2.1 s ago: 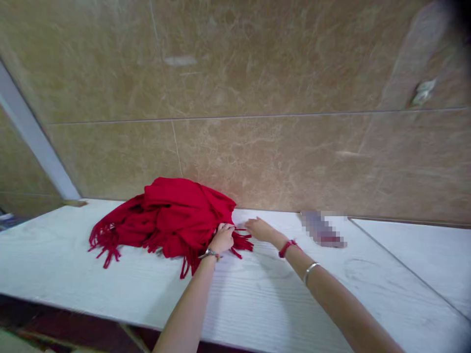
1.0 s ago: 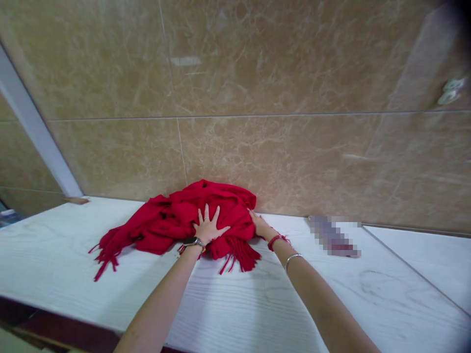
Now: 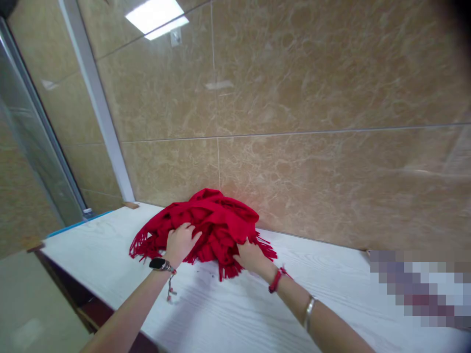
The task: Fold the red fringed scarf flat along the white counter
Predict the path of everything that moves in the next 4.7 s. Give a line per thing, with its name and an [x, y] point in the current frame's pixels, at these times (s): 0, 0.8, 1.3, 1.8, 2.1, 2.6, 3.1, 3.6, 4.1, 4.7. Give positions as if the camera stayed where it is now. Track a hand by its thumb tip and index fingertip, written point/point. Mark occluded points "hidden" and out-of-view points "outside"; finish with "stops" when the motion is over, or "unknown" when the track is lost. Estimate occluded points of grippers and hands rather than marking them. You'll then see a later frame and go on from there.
red fringed scarf: [224, 221] [220, 217] [222, 221] outside [429, 310] [391, 316] outside outside outside outside
red fringed scarf: [171, 224] [171, 223] [177, 220] [186, 223] [191, 222] stops
left hand: [199, 233]/[197, 224] [191, 222]/[191, 211] [183, 229]/[173, 215] [269, 237]/[258, 213] [315, 283]/[316, 265] [292, 255]/[299, 243] [321, 272]/[324, 264] [338, 301]/[339, 278] [332, 299]/[328, 287] [316, 269]/[323, 266]
right hand: [231, 248]/[235, 242] [206, 228]/[210, 212] [231, 224]/[228, 214] outside [469, 317]/[449, 281] [354, 273]/[344, 266] [362, 295]/[358, 296] [359, 274]/[356, 277] [369, 304]/[347, 288] [363, 275]/[355, 275]

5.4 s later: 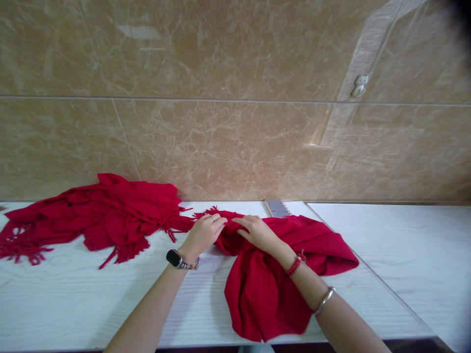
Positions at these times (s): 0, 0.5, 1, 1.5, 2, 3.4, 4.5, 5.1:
red fringed scarf: [271, 265] [269, 263] [269, 262] [269, 263] [275, 254] [268, 263] [243, 259] [248, 200]
left hand: [223, 224]/[227, 224] [218, 220]/[223, 218] [215, 229]/[218, 228] [210, 218]/[215, 218] [203, 217]/[207, 216] [228, 226]/[232, 223] [207, 213]/[210, 214] [175, 200]/[179, 203]
right hand: [238, 230]/[231, 219] [243, 219]/[241, 222] [249, 214]/[248, 215] [243, 222]/[242, 213] [269, 203]/[266, 205] [241, 223]/[237, 223] [257, 241]/[257, 215] [278, 173]/[264, 170]

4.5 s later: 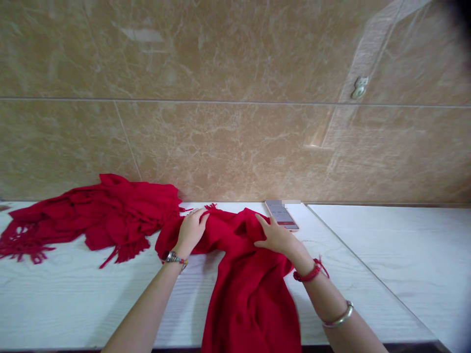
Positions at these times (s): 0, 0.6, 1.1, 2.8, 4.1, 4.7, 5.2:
red fringed scarf: [243, 260] [247, 200] [237, 230] [228, 233] [229, 238] [231, 234] [220, 224]
left hand: [207, 214]/[210, 214] [175, 200]/[179, 203] [202, 208]/[202, 211] [208, 211]/[210, 213] [212, 215]/[210, 216] [195, 207]/[192, 195] [166, 186]/[160, 178]
right hand: [256, 242]/[257, 216] [277, 174]/[263, 171] [249, 226]/[244, 214] [246, 241]/[236, 227] [291, 215]/[290, 208] [287, 218]/[290, 210] [284, 212]/[279, 214]

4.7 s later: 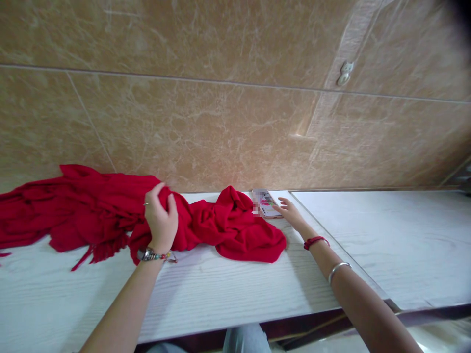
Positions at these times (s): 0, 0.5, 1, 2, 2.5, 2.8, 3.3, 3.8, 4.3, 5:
red fringed scarf: [217, 226] [205, 217] [220, 225] [217, 198] [213, 228] [211, 245] [215, 239] [207, 232] stops
left hand: [178, 200]/[174, 187] [142, 178]/[134, 169] [186, 185]/[182, 189] [174, 81]/[180, 98] unknown
right hand: [272, 207]/[275, 199] [270, 201]/[264, 203] [271, 201]/[266, 203] [242, 175]/[240, 177] [256, 226]/[249, 221] [269, 201]/[273, 192] [265, 205]/[271, 193] [260, 202]/[269, 192] [270, 209]/[271, 194] [273, 200]/[274, 195]

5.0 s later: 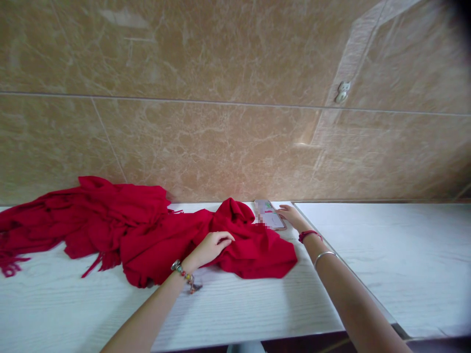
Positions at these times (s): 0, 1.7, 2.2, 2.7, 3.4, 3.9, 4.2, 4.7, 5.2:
red fringed scarf: [210, 240] [206, 221] [198, 227] [193, 250] [181, 237] [192, 243] [189, 241] [205, 228] [199, 255]
left hand: [228, 231]/[230, 236] [207, 143]/[214, 148] [210, 183]/[212, 188] [219, 229]/[221, 223] [219, 238]/[223, 217] [203, 217]/[198, 212] [230, 244]/[221, 220] [207, 225]/[208, 209] [218, 235]/[214, 218]
right hand: [277, 211]/[278, 205] [277, 210]/[277, 208] [269, 214]/[277, 205] [273, 214]/[278, 204] [271, 217]/[275, 207] [276, 212]/[279, 206] [276, 210]/[277, 205] [251, 227]/[243, 220] [273, 225]/[276, 208]

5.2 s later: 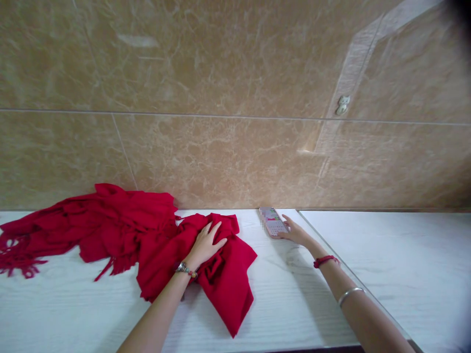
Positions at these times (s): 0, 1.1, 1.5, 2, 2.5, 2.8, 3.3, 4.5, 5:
red fringed scarf: [206, 260] [205, 262] [217, 238] [222, 244] [230, 249] [231, 251] [232, 254] [192, 229] [186, 270]
left hand: [224, 240]/[221, 224] [219, 241]/[219, 221] [165, 217]/[167, 210] [213, 237]/[217, 232] [196, 229]/[203, 209] [220, 243]/[228, 237] [218, 237]/[222, 237] [56, 153]/[76, 158] [230, 233]/[231, 223]
right hand: [278, 232]/[281, 214] [249, 251]/[244, 227] [285, 221]/[280, 217] [260, 242]/[254, 229] [288, 244]/[277, 238] [260, 245]/[253, 234] [251, 251]/[247, 235] [287, 203]/[280, 199] [239, 215]/[237, 207]

